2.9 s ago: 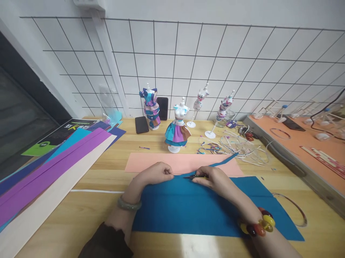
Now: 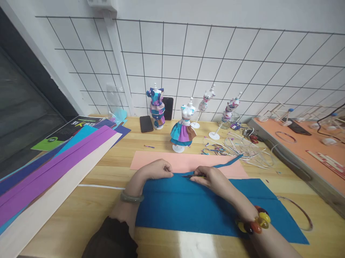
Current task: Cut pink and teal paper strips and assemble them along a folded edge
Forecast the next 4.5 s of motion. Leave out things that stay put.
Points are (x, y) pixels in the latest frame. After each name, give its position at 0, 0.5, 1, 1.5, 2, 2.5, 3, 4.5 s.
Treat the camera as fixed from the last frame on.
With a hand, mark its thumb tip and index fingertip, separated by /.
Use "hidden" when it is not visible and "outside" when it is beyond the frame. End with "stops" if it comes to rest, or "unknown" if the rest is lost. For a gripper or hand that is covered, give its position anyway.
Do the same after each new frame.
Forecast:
narrow teal paper strip: (215, 167) (213, 167) (213, 168) (213, 168) (213, 168) (212, 168) (211, 167) (208, 168)
black thread snips: (190, 176) (184, 176) (182, 176) (182, 177) (183, 176) (181, 176) (176, 175) (175, 174)
left hand: (173, 177)/(170, 178) (172, 177)/(170, 179) (171, 176)/(170, 177) (170, 176)/(170, 177) (169, 176)/(170, 177) (165, 175)/(166, 177) stops
right hand: (191, 179)/(195, 180) (184, 179)/(189, 179) (181, 179)/(186, 178) (182, 179)/(187, 178) (182, 179)/(187, 178) (183, 179)/(188, 178) (177, 177)/(182, 177) (174, 177)/(179, 178)

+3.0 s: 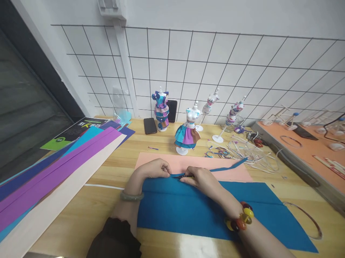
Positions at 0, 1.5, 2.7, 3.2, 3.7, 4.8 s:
large teal paper sheet: (213, 211) (212, 213) (205, 211) (205, 211) (204, 211) (202, 210)
narrow teal paper strip: (216, 170) (213, 170) (207, 169) (206, 170) (205, 169) (201, 168)
black thread snips: (181, 176) (179, 176) (171, 174) (171, 174) (172, 174) (165, 173)
left hand: (169, 177)/(171, 176) (169, 176)/(169, 176) (160, 174)/(157, 174) (159, 174)/(157, 174) (159, 174)/(156, 174) (158, 171)/(156, 172)
right hand: (181, 179)/(186, 179) (178, 179)/(183, 180) (171, 177)/(178, 177) (171, 178)/(177, 178) (171, 177)/(176, 178) (164, 176)/(169, 174)

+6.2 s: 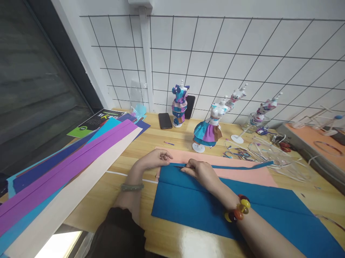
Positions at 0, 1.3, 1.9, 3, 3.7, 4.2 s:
narrow teal paper strip: (221, 167) (219, 164) (217, 163) stops
black thread snips: (182, 167) (179, 166) (178, 165) (175, 164) stops
right hand: (182, 169)/(187, 171) (180, 168)/(186, 170) (179, 168)/(185, 169) (174, 167)/(179, 168) stops

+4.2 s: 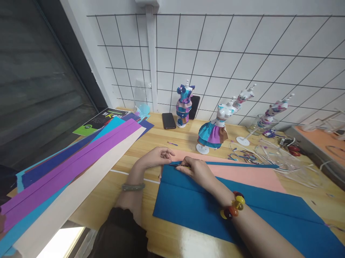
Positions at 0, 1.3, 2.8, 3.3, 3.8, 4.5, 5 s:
large teal paper sheet: (220, 211) (240, 212) (261, 208) (261, 208) (261, 212) (248, 208) (284, 227)
narrow teal paper strip: (222, 163) (222, 164) hidden (305, 211) (305, 217) (305, 224) (264, 183)
black thread snips: (178, 165) (174, 165) (229, 212) (229, 212) (229, 212) (229, 212) (295, 184)
yellow and black utility knife: hidden hidden (267, 228) (267, 228) (267, 228) (282, 228) outside
right hand: (178, 168)/(183, 169) (173, 169)/(178, 169) (296, 251)/(286, 248) outside/(275, 254) unknown

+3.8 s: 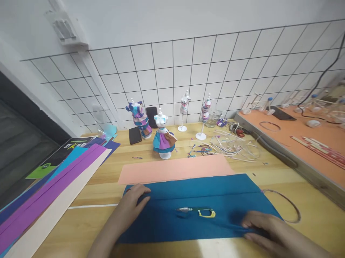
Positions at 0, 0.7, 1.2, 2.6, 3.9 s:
large teal paper sheet: (197, 204) (195, 203) (213, 212) (200, 223) (187, 215)
narrow teal paper strip: (229, 196) (240, 200) (213, 173) (227, 174) (218, 163)
black thread snips: (186, 210) (186, 210) (231, 166) (226, 170) (226, 170)
yellow and black utility knife: (206, 214) (200, 215) (245, 173) (250, 183) (250, 183)
pink paper sheet with taped edge: hidden hidden (169, 200) (169, 200) (184, 187)
left hand: (148, 196)/(151, 194) (159, 189)/(157, 191) (152, 209)/(159, 211) (184, 235)/(193, 235) (161, 199)/(159, 186)

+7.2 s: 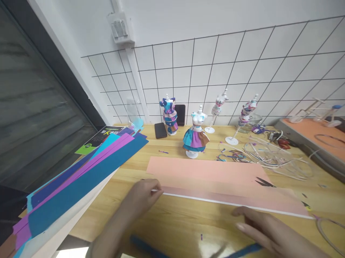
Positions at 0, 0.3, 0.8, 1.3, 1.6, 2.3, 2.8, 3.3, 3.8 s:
narrow teal paper strip: (243, 252) (195, 229) (156, 250) (205, 234) (206, 231) (203, 230) (198, 225) (205, 223) (204, 226)
white tape backing strip: (163, 193) (170, 204) (183, 210) (211, 208) (213, 207) (253, 210) (254, 212) (250, 210) (250, 210)
left hand: (160, 190)/(160, 196) (181, 219)/(183, 225) (204, 241)/(205, 243) (195, 235)/(191, 222) (201, 234)/(201, 236) (191, 229)/(200, 225) (190, 221)/(194, 229) (191, 223)/(198, 224) (187, 221)/(197, 219)
right hand: (233, 228)/(228, 225) (194, 210)/(203, 226) (194, 223)/(208, 229) (224, 216)/(229, 229) (232, 214)/(234, 227) (289, 218)/(293, 236) (310, 222)/(305, 213) (215, 227)/(208, 224) (211, 229)/(211, 233)

